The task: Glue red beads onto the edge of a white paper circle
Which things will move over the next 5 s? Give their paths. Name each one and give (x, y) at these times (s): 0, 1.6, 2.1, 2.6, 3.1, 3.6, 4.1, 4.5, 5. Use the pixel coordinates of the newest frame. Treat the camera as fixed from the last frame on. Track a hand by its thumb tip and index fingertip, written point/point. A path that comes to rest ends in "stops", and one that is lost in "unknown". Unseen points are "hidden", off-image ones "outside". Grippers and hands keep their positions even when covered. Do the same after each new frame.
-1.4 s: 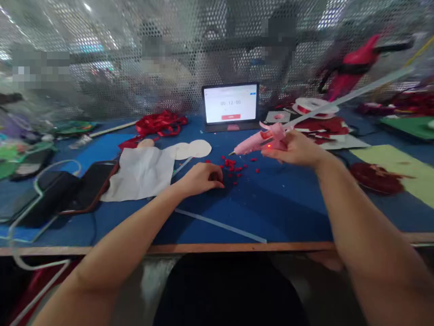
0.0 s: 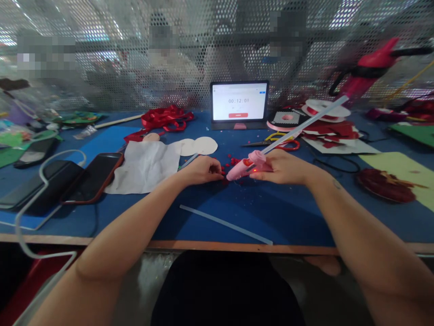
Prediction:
pink hot glue gun: (249, 166) (246, 165) (243, 164) (253, 150) (259, 142) stops
right hand: (251, 177)/(260, 177) (249, 176)/(255, 176) (246, 175)/(254, 178) (255, 164)/(266, 165) (255, 149)/(268, 154) (267, 161)/(289, 171) (232, 185)/(231, 182) (229, 182)/(230, 182) (228, 180)/(232, 181)

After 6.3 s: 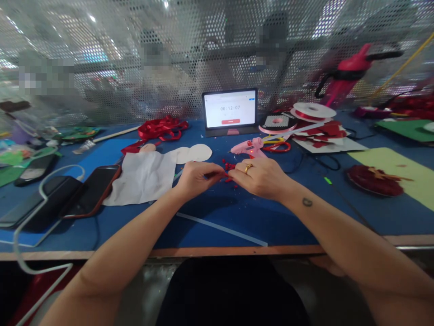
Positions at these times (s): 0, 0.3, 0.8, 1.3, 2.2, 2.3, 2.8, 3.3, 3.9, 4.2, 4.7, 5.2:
small red ribbon bead: (227, 173) (227, 173) (226, 167) (227, 168) (227, 169) (227, 169) (227, 170) (226, 172) (223, 171) (207, 165) stops
left hand: (224, 174)/(225, 176) (223, 174)/(225, 174) (221, 170)/(223, 172) (222, 171)/(224, 174) (222, 171)/(225, 173) (223, 171)/(225, 174) (223, 171)/(226, 174) (224, 175)/(223, 173) (218, 173)/(220, 174) (205, 152)/(204, 155) (186, 137)/(184, 140) (213, 152)/(210, 154)
right hand: (234, 171)/(235, 175) (233, 172)/(235, 174) (231, 169)/(230, 165) (231, 170)/(230, 166) (231, 168)/(229, 169) (232, 168)/(228, 169) (233, 169)/(229, 169) (234, 173)/(229, 175) (235, 172)/(225, 171) (243, 160)/(236, 157) (226, 179)/(220, 178) (220, 175)/(217, 154)

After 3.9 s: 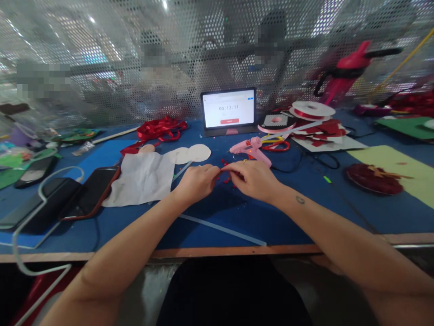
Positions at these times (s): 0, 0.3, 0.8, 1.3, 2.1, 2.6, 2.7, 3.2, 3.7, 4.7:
small red ribbon bead: (221, 171) (205, 165) (207, 167) (207, 167) (207, 167) (207, 167) (207, 167) (207, 167) hidden hidden
left hand: (216, 173)/(219, 174) (203, 152)/(203, 156) (184, 137)/(182, 140) (211, 152)/(208, 154) (167, 133)/(165, 135) (224, 168)/(221, 169) (226, 173)/(224, 173) (170, 133)/(170, 135) (216, 167)/(216, 168) (217, 169)/(222, 166)
right hand: (233, 172)/(224, 170) (241, 160)/(234, 156) (225, 179)/(219, 178) (218, 175)/(215, 154) (243, 147)/(239, 158) (221, 175)/(219, 164) (221, 176)/(222, 172) (246, 152)/(245, 159) (241, 168)/(250, 172) (242, 179)/(259, 178)

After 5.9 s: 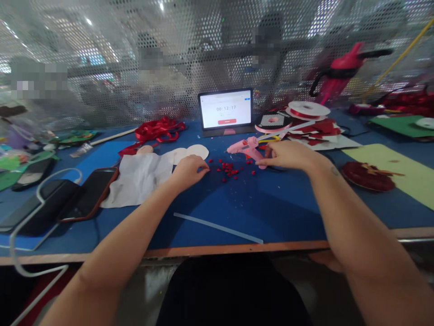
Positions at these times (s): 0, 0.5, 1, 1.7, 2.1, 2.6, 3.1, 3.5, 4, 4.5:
pink hot glue gun: (246, 147) (245, 148) (236, 161) (228, 170) (229, 170) (230, 169) (230, 170) (230, 170) (230, 169) (245, 141)
small red ribbon bead: (208, 171) (214, 184) stops
left hand: (207, 169)/(207, 171) (207, 175)/(208, 177) (212, 185)/(208, 180) (212, 181)/(207, 180) stops
right hand: (257, 163)/(271, 162) (245, 160)/(254, 160) (245, 172)/(254, 171) (239, 181)/(253, 177) (238, 180)/(252, 176) (240, 179)/(250, 177) (240, 181)/(253, 179) (241, 180)/(246, 179) (241, 179)/(249, 179) (245, 152)/(251, 154)

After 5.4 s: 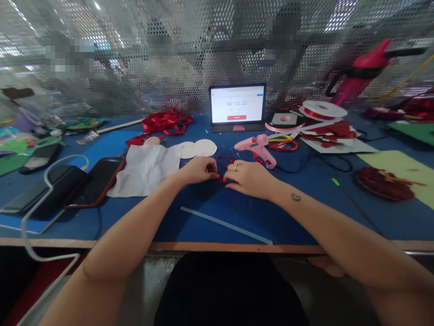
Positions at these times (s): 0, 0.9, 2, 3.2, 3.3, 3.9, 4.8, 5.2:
small red ribbon bead: (221, 180) (227, 167) (233, 164) stops
left hand: (218, 177)/(214, 175) (219, 161)/(216, 159) (229, 166)/(228, 167) stops
right hand: (227, 185)/(226, 181) (231, 168)/(233, 170) (239, 165)/(241, 168) (237, 164)/(236, 161) (237, 166)/(235, 164) (238, 165)/(237, 167) stops

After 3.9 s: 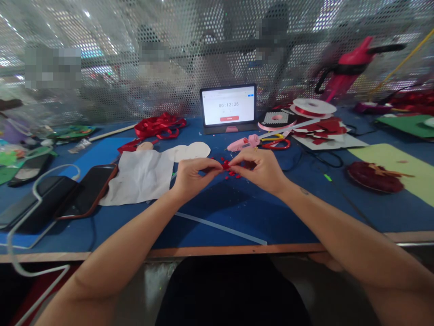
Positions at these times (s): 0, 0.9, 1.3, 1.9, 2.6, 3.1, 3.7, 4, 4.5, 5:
small red ribbon bead: (226, 166) (224, 164) (225, 164) (226, 165) (224, 167) (225, 167) (225, 169) (226, 169) (246, 141) (246, 141)
left hand: (220, 168)/(222, 170) (219, 167)/(221, 166) (220, 167)/(222, 168) (221, 170)/(224, 170) (220, 170)/(225, 164) (221, 171)/(225, 171) (222, 176)/(225, 178) (227, 178)/(226, 179) (196, 147)/(199, 154) (219, 163)/(214, 164)
right hand: (230, 167)/(229, 168) (228, 168)/(229, 169) (229, 168)/(229, 170) (231, 168)/(229, 172) (229, 171)/(228, 172) (230, 169)/(228, 171) (230, 171)/(229, 173) (230, 172)/(230, 173) (246, 145)/(244, 156) (254, 137)/(259, 157)

